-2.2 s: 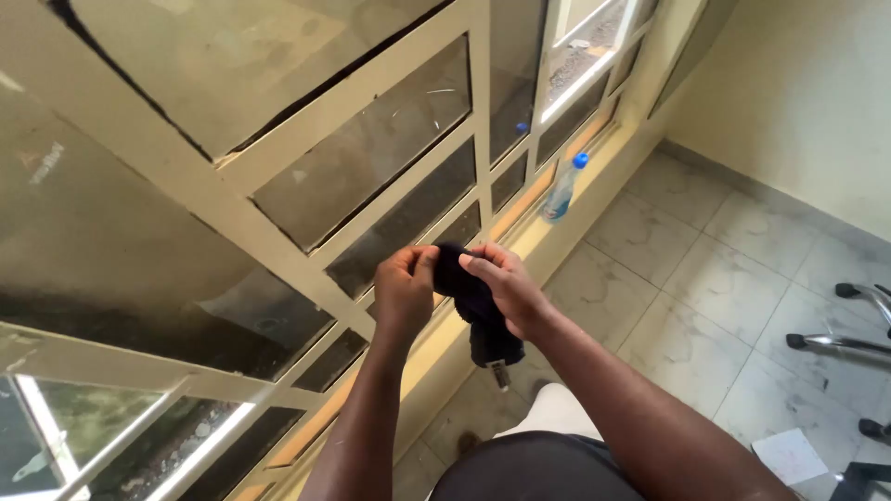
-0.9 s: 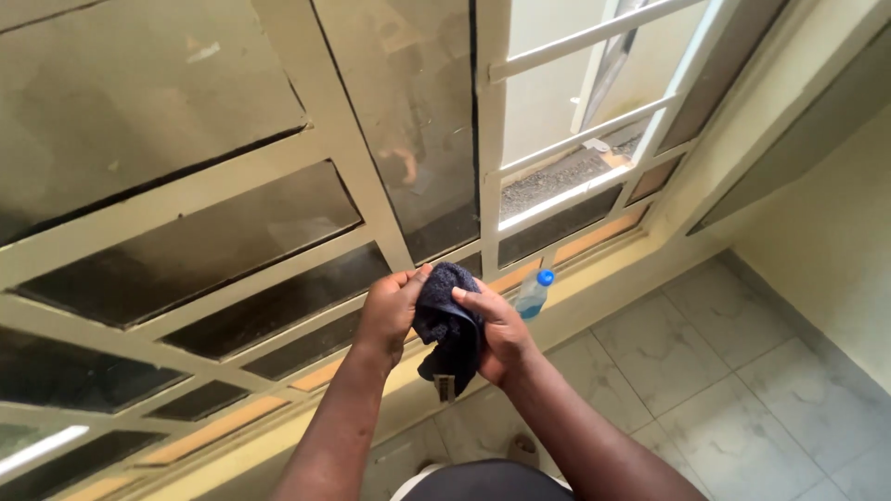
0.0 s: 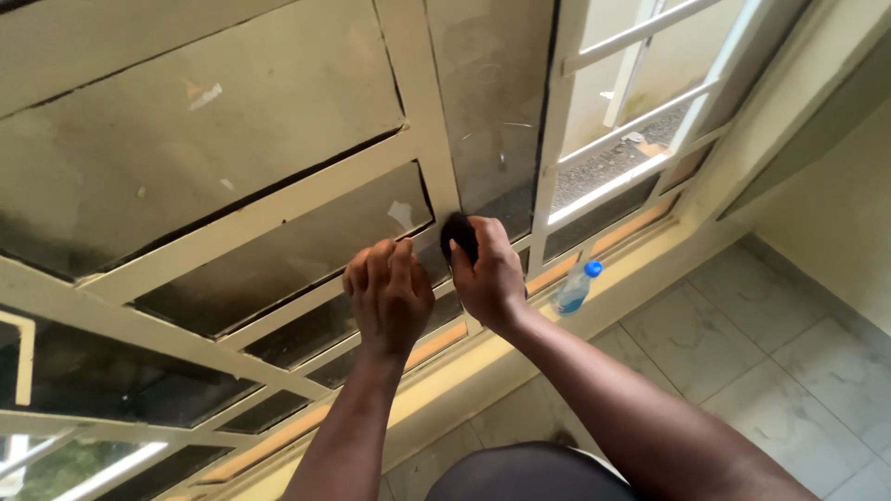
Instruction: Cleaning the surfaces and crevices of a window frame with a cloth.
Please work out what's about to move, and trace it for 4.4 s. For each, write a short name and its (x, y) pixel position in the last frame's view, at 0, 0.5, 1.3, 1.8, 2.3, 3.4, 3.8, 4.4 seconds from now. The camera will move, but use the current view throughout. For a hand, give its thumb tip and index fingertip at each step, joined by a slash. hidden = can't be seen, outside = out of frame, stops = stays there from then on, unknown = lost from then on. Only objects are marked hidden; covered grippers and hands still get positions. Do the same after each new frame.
black cloth with a tag: (458, 239) (446, 246) (437, 249) (456, 253) (463, 240) (463, 233) (467, 237) (464, 255)
right hand: (455, 243)/(466, 223) (447, 250)/(454, 231) (439, 254)/(437, 237) (457, 259)/(458, 237) (460, 242)/(467, 223) (460, 235)/(468, 214) (463, 237)/(470, 219) (460, 257)/(467, 241)

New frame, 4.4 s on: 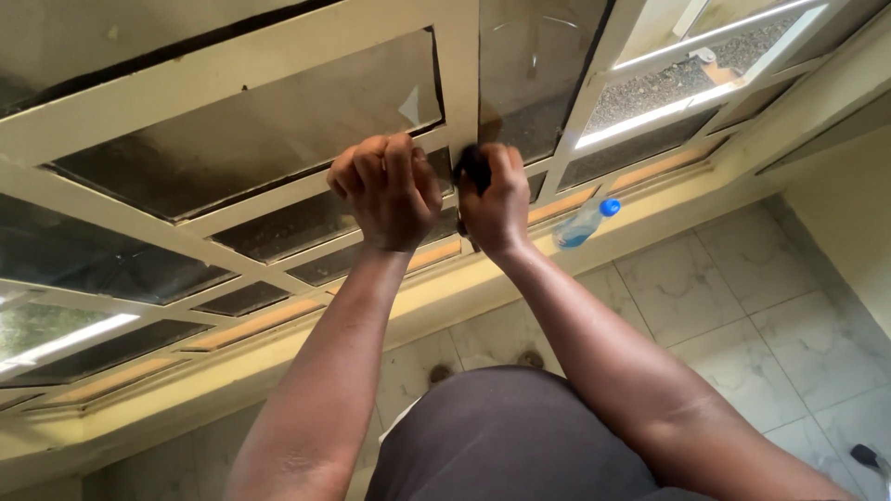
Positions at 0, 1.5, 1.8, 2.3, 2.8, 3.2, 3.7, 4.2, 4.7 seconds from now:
black cloth with a tag: (472, 170) (463, 229) (470, 224) (480, 231) (489, 217) (483, 230) (460, 224) (460, 230) (489, 212)
left hand: (417, 151)/(409, 138) (432, 164)/(412, 133) (457, 180)/(446, 147) (461, 157)/(456, 119) (450, 161)/(455, 129) (446, 149)/(441, 131) stops
right hand: (467, 171)/(479, 154) (482, 194)/(489, 195) (479, 196)/(487, 192) (500, 189)/(506, 189) (515, 186)/(522, 177) (511, 186)/(511, 187) (480, 199)/(482, 195) (479, 203)/(480, 201) (500, 183)/(502, 185)

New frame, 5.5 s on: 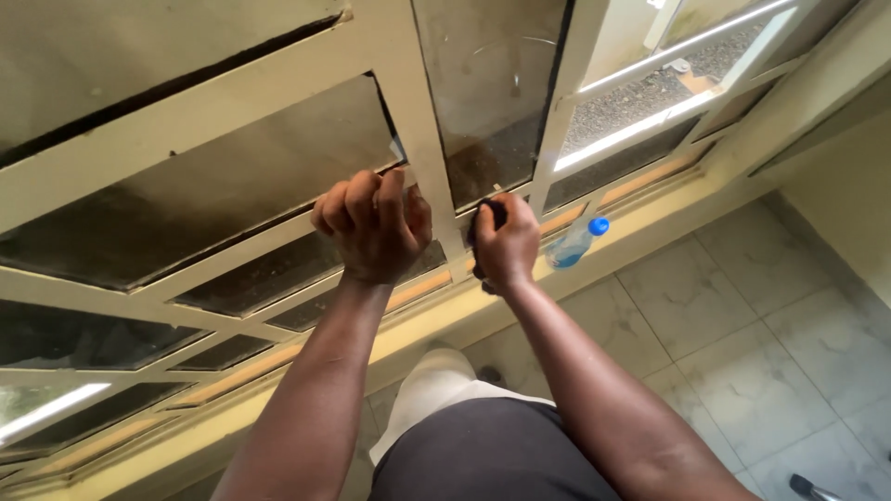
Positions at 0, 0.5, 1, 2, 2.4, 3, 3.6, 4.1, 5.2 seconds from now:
black cloth with a tag: (480, 231) (465, 230) (449, 250) (455, 262) (458, 262) (473, 260) (469, 253) (492, 249) (514, 238)
right hand: (485, 207)/(493, 203) (454, 228)/(465, 218) (439, 246)/(447, 232) (459, 239)/(461, 239) (462, 231)/(466, 231) (485, 217)/(488, 220) (481, 222)/(484, 223) (508, 207)/(509, 210) (539, 193)/(544, 191)

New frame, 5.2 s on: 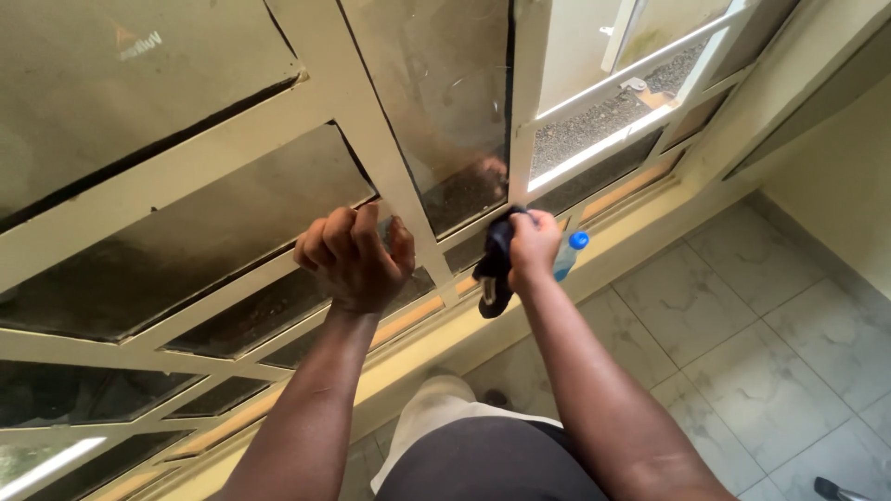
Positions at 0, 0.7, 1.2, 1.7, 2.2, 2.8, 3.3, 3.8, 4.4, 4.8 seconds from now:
black cloth with a tag: (497, 259) (473, 258) (483, 249) (501, 222) (482, 243) (444, 275) (445, 265) (448, 272) (435, 262) (437, 261)
right hand: (516, 214)/(521, 212) (478, 234)/(484, 228) (493, 221)/(494, 213) (507, 221)/(502, 210) (489, 227)/(486, 217) (448, 249)/(446, 239) (453, 248)/(453, 237) (456, 236)/(458, 226) (444, 244)/(443, 233) (444, 243)/(445, 232)

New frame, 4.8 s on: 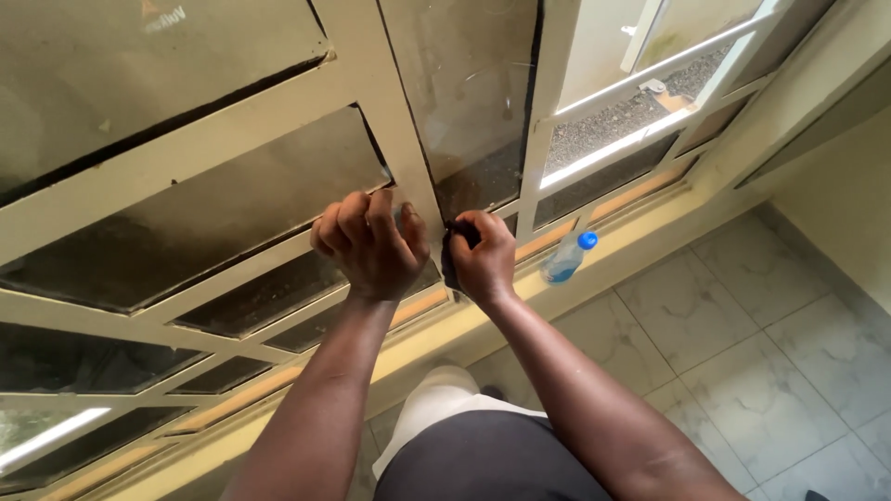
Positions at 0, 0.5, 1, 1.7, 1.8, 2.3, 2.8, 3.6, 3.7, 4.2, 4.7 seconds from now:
black cloth with a tag: (452, 250) (449, 251) (447, 252) (455, 247) (455, 247) (456, 249) (453, 247) (449, 236) (446, 232) (443, 225) (458, 224)
right hand: (460, 232)/(462, 221) (456, 229)/(456, 219) (458, 221)/(458, 207) (466, 218)/(467, 206) (467, 215)/(466, 203) (467, 222)/(470, 212) (463, 225)/(465, 218) (462, 214)/(464, 202) (459, 202)/(462, 187) (459, 192)/(463, 180) (465, 209)/(465, 196)

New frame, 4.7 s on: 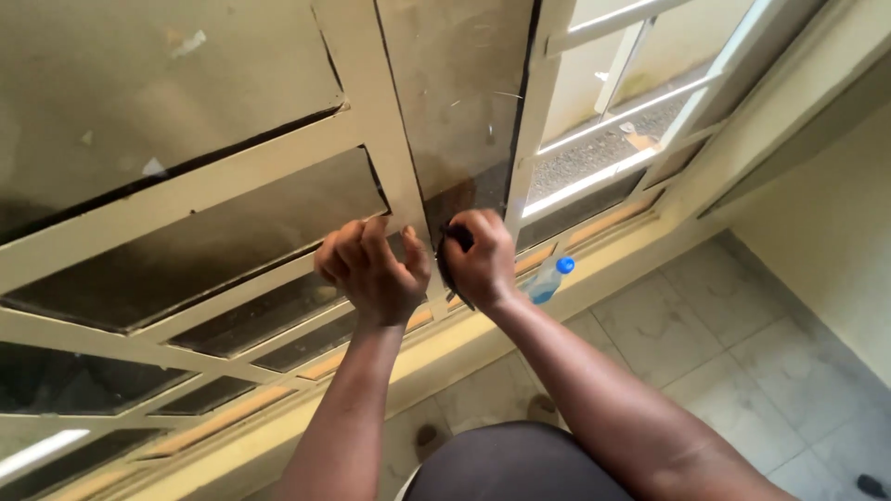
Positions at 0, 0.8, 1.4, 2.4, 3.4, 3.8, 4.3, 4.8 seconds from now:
black cloth with a tag: (448, 250) (456, 274) (467, 243) (477, 246) (484, 247) (487, 243) (490, 243) (481, 246)
right hand: (455, 236)/(455, 224) (461, 245)/(461, 232) (476, 227)/(477, 217) (489, 223)/(489, 213) (495, 220)/(502, 219) (499, 216)/(505, 216) (504, 216)/(508, 214) (483, 235)/(488, 229)

